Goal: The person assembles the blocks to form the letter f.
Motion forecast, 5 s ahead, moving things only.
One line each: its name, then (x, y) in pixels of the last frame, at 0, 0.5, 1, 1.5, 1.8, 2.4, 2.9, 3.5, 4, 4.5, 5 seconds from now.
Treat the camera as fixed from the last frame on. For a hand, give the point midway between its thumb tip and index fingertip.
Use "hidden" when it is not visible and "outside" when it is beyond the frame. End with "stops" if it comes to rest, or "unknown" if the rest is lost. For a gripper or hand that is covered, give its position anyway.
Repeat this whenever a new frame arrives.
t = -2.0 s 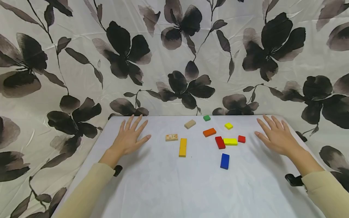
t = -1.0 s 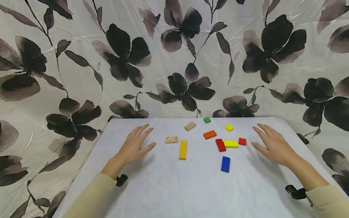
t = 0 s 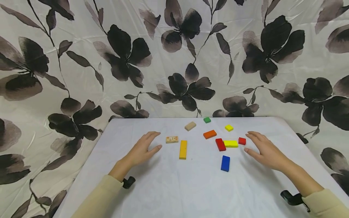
left hand: (156, 139) (161, 142) (168, 145) (173, 147) (174, 148) (178, 149) stops
right hand: (238, 142) (233, 146) (227, 153) (222, 160) (220, 162) stops

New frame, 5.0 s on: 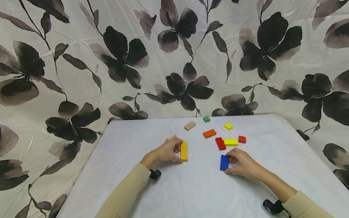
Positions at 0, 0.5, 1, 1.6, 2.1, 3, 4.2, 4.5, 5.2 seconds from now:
long golden-yellow block: (184, 151) (187, 153) (193, 153) (199, 155) stops
blue block: (224, 163) (222, 163) (217, 165) (212, 168) (210, 171) (206, 172) (204, 172) stops
left hand: (178, 151) (182, 152) (188, 153) (192, 154) stops
right hand: (219, 163) (216, 163) (212, 164) (206, 168) (204, 170) (201, 172) (198, 168) stops

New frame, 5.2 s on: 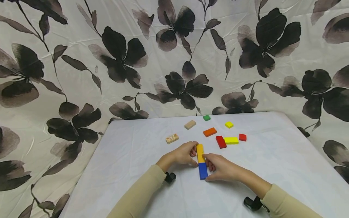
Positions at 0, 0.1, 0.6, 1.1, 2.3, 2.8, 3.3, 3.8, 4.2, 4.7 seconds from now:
left hand: (193, 155) (193, 155) (193, 154) (193, 153) (189, 159) (190, 162) (194, 161) (196, 163) unknown
right hand: (198, 167) (197, 167) (197, 167) (197, 167) (197, 166) (196, 167) (197, 166) (203, 164) (210, 159) (215, 154)

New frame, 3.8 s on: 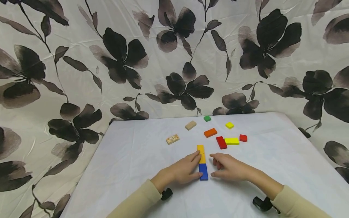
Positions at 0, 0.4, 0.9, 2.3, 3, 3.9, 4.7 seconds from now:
red rectangular block: (221, 142) (221, 142) (221, 142) (221, 142) (220, 142) (218, 141) (211, 140)
right hand: (204, 164) (211, 159) (215, 155) (217, 140) (216, 141) (214, 141) (207, 140)

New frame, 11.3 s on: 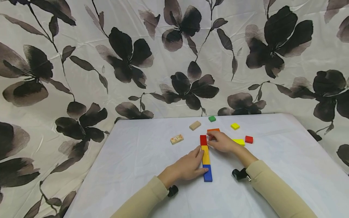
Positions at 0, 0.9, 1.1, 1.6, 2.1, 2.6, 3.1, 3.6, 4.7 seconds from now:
right hand: (202, 138) (214, 138) (217, 137) (213, 130) (211, 130) (210, 131) (208, 132) (208, 132) (212, 134)

